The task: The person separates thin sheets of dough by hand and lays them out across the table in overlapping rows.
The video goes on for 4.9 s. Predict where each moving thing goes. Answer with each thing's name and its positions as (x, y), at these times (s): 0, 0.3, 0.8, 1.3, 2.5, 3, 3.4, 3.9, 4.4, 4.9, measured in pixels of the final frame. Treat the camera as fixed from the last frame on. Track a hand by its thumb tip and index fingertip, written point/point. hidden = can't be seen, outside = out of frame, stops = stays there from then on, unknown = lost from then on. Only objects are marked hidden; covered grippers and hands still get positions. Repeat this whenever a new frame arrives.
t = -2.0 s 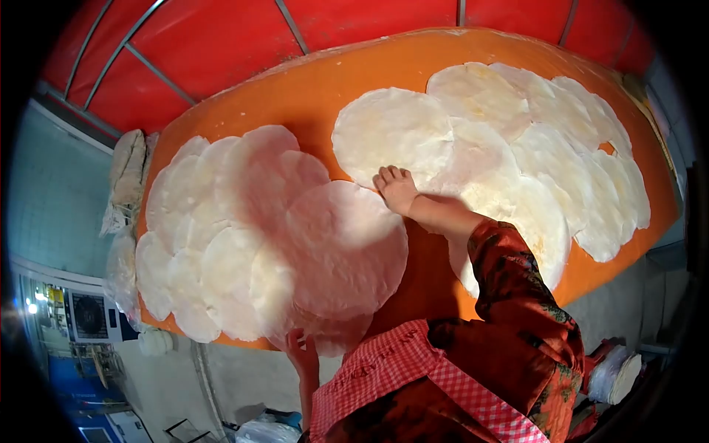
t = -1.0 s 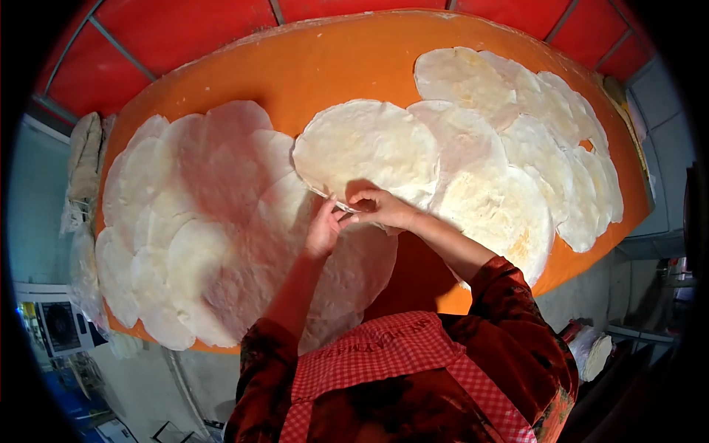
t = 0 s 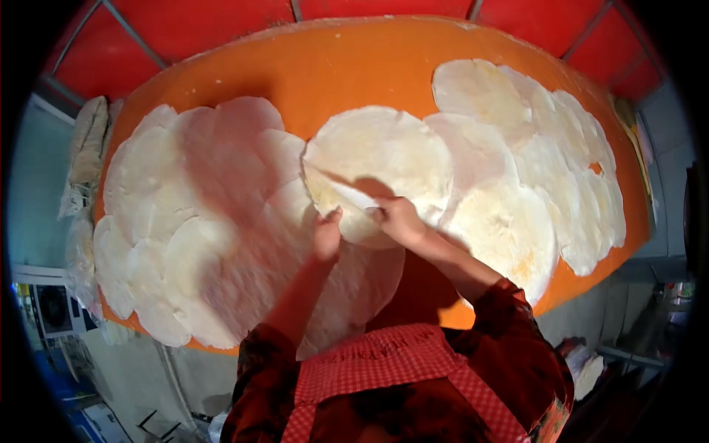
thin round dough sheet: (380, 161) (460, 130) (476, 155) (439, 125) (324, 124) (478, 118) (494, 213) (484, 210) (480, 214) (475, 213)
thin round dough sheet: (346, 213) (357, 177) (293, 92) (247, 83) (247, 83) (247, 83) (271, 64) (313, 78) (329, 84) (295, 99)
left hand: (338, 209)/(337, 204) (320, 206)/(319, 200) (260, 96)/(260, 97) (310, 237)/(306, 229) (283, 210)/(281, 205) (248, 145)/(246, 134) (251, 108)/(250, 105) (305, 107)/(295, 93) (290, 93)/(286, 96) (274, 141)/(270, 140)
right hand: (380, 208)/(374, 196) (515, 142)/(516, 143) (520, 179)/(520, 181) (476, 81)/(475, 77) (306, 172)/(303, 153) (568, 143)/(562, 123) (561, 211)/(560, 193) (552, 212)/(553, 196) (543, 221)/(543, 207) (531, 211)/(529, 197)

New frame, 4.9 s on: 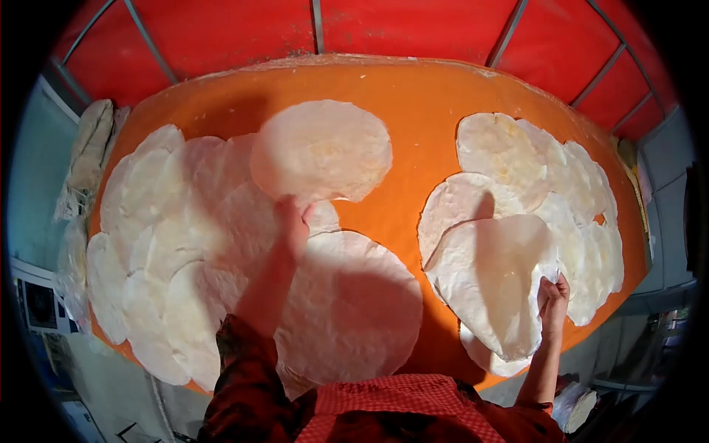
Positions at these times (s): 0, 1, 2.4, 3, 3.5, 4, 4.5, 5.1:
thin round dough sheet: (493, 282) (360, 181) (360, 181) (360, 181) (360, 181) (360, 181) (360, 181) hidden
thin round dough sheet: (321, 152) (295, 140) (295, 140) (295, 140) hidden hidden hidden hidden
thin round dough sheet: (456, 203) (456, 203) (444, 215) (460, 237) stops
thin round dough sheet: (490, 357) (490, 357) (490, 357) (490, 357) (524, 337) (554, 334) (619, 324) (602, 325)
thin round dough sheet: hidden hidden hidden hidden hidden (500, 346) (521, 318) (530, 333)
left hand: (292, 192)/(287, 189) (295, 350)/(291, 344) (302, 419)/(300, 415) (324, 409)/(324, 407) (394, 412)/(396, 407) (480, 364)/(476, 362) (485, 338)/(481, 331) (510, 372)/(509, 354)
right hand: (546, 283)/(546, 270) (346, 275)/(341, 262) (487, 288)/(484, 271) (479, 372)/(490, 359) (485, 367)/(491, 354) (539, 345)/(539, 342) (636, 335)/(636, 326) (621, 334)/(621, 332)

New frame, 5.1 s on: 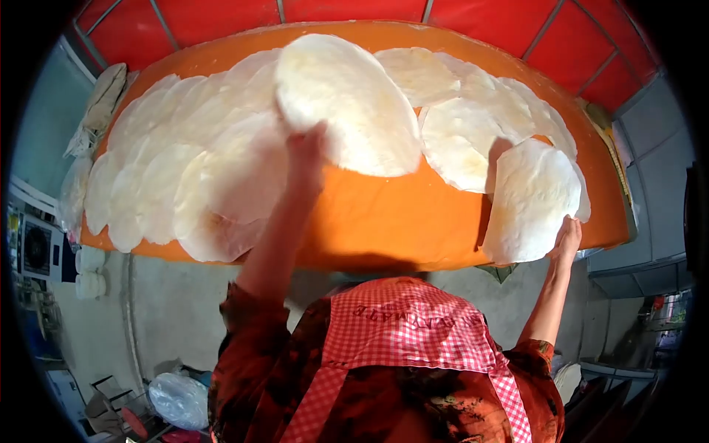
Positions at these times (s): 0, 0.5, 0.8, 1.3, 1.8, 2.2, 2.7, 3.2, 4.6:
thin round dough sheet: (532, 199) (504, 165) (431, 163) (431, 170) (463, 169) (462, 119) (354, 182) (355, 185) (360, 185)
thin round dough sheet: (347, 105) (319, 185) (319, 185) (329, 179) (318, 166) (320, 177) (272, 166) stops
left hand: (328, 132)/(329, 122) (359, 239)/(362, 243) (259, 209)/(258, 212) (280, 169)/(280, 168) (284, 204)/(290, 207) (292, 223)/(297, 226) (292, 223)/(296, 225) (294, 225)/(296, 225) (288, 223)/(290, 224)
right hand: (568, 217)/(567, 214) (525, 141)/(522, 142) (435, 142)/(429, 126) (482, 159)/(478, 159) (516, 149)/(513, 150) (451, 65)/(448, 56) (340, 243)/(332, 223) (342, 233)/(335, 222) (451, 46)/(448, 43)

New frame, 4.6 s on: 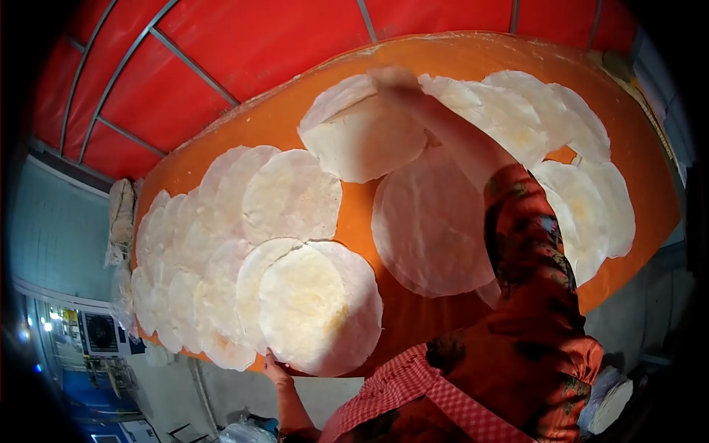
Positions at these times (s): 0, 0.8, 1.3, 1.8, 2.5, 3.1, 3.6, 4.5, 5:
thin round dough sheet: (360, 133) (294, 97) (349, 199) (334, 207) (334, 207) (334, 207) (334, 207) (334, 207) hidden
thin round dough sheet: (434, 221) (434, 221) (434, 221) (434, 221) (458, 249) (458, 290) (454, 279) (485, 173) (362, 183)
thin round dough sheet: hidden hidden hidden hidden hidden (431, 347) (422, 337) (380, 303) (380, 302)
left hand: (267, 351)/(272, 348) (264, 351)/(271, 354) (265, 351)/(272, 350) (267, 352)/(273, 351) (331, 383)/(336, 380) (446, 371)/(444, 353) (450, 351)/(447, 345) (342, 352)/(339, 350) (332, 346)/(325, 344)
right hand: (378, 92)/(375, 87) (312, 110)/(308, 107) (363, 251)/(359, 243) (448, 305)/(443, 284) (482, 327)/(480, 317) (472, 369)/(474, 348) (468, 366)/(466, 346) (535, 145)/(532, 136) (437, 213)/(427, 205)

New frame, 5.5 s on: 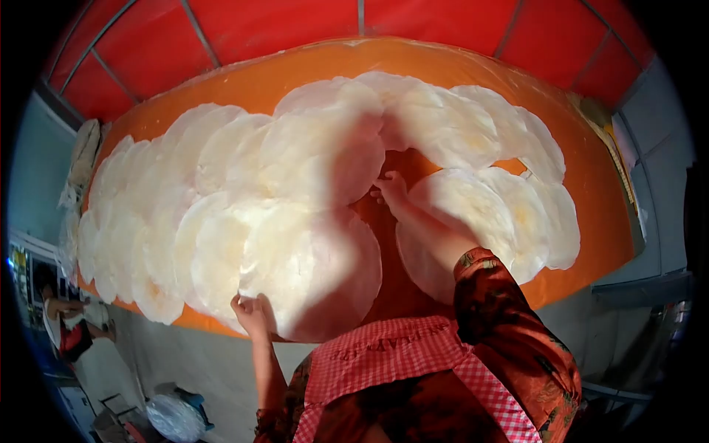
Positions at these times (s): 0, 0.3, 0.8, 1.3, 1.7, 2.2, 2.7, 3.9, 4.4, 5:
thin round dough sheet: (456, 230) (456, 230) (456, 230) (456, 230) (456, 230) (456, 230) (462, 227) (387, 258) stops
left hand: (255, 301)/(239, 294) (257, 303)/(240, 296) (260, 302)/(243, 298) (259, 301)/(243, 297) (257, 299)/(243, 297) (320, 286)/(315, 273) (410, 301)/(406, 289) (407, 335)/(408, 328) (451, 320)/(452, 317) (448, 341)/(448, 340)
right hand: (376, 180)/(382, 174) (390, 136)/(396, 133) (421, 111)/(429, 109) (437, 112)/(435, 112) (461, 130)/(460, 132) (447, 288)/(449, 280) (462, 276)/(461, 274) (464, 304)/(463, 296) (516, 288)/(517, 288) (542, 240)/(541, 244)

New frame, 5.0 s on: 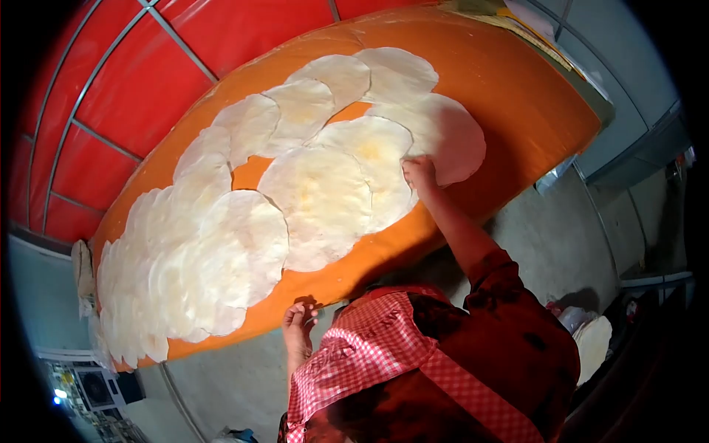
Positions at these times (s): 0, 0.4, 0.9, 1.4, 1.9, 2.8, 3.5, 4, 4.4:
thin round dough sheet: (374, 161) (359, 168) (283, 126) (215, 143) (255, 178) stops
thin round dough sheet: (299, 114) (299, 114) (299, 114) (299, 114) (299, 114) (299, 102) (300, 106) (274, 92) (263, 77)
left hand: (300, 306)/(302, 305) (299, 290)/(295, 282) (312, 276)/(312, 265) (305, 278)/(301, 265) (312, 271)/(308, 257) (312, 266)/(308, 252) stops
right hand: (399, 164)/(406, 168) (392, 166)/(392, 159) (270, 92)/(266, 85) (214, 90)/(207, 88) (332, 117)/(333, 121) (313, 133)/(310, 128) (312, 106)/(318, 96) (288, 81)/(286, 76) (260, 44)/(256, 43)

